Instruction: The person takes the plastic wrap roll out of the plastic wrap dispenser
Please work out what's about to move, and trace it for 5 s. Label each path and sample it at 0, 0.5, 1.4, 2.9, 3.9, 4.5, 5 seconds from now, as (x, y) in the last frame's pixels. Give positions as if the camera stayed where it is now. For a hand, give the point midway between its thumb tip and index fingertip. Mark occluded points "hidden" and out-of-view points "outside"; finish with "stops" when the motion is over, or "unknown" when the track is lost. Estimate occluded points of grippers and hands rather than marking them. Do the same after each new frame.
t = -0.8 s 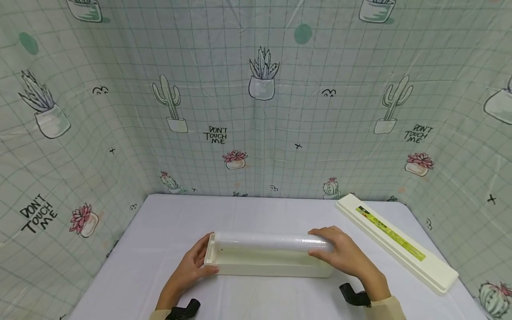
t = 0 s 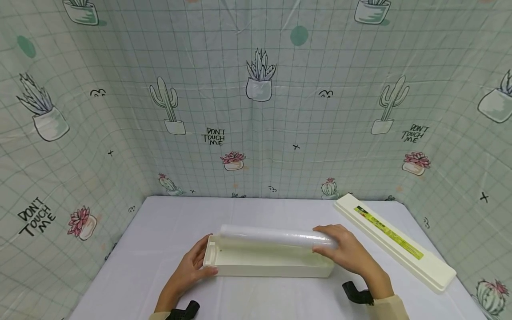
plastic wrap roll: (279, 236) (282, 233) (294, 226) (312, 217) (319, 215) (324, 216) (326, 217)
right hand: (314, 238) (316, 236) (326, 229) (342, 224) (347, 225) (349, 227) (352, 228)

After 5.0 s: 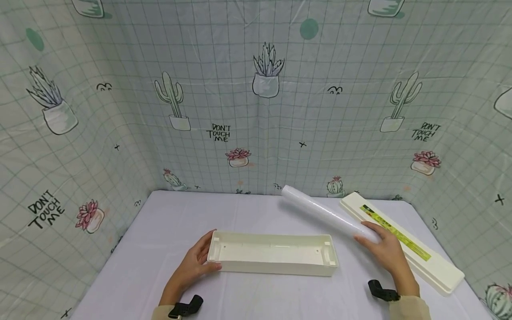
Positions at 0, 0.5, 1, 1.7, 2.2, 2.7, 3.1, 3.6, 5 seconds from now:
plastic wrap roll: (331, 216) (335, 218) (337, 222) (339, 224) (339, 225) (339, 225) (339, 224) (338, 224) (333, 221)
left hand: (222, 244) (222, 244) (222, 244) (222, 244) (222, 244) (221, 244) (222, 244) (221, 243) (217, 234)
right hand: (358, 228) (361, 230) (363, 233) (366, 235) (365, 237) (366, 239) (365, 238) (365, 236) (358, 229)

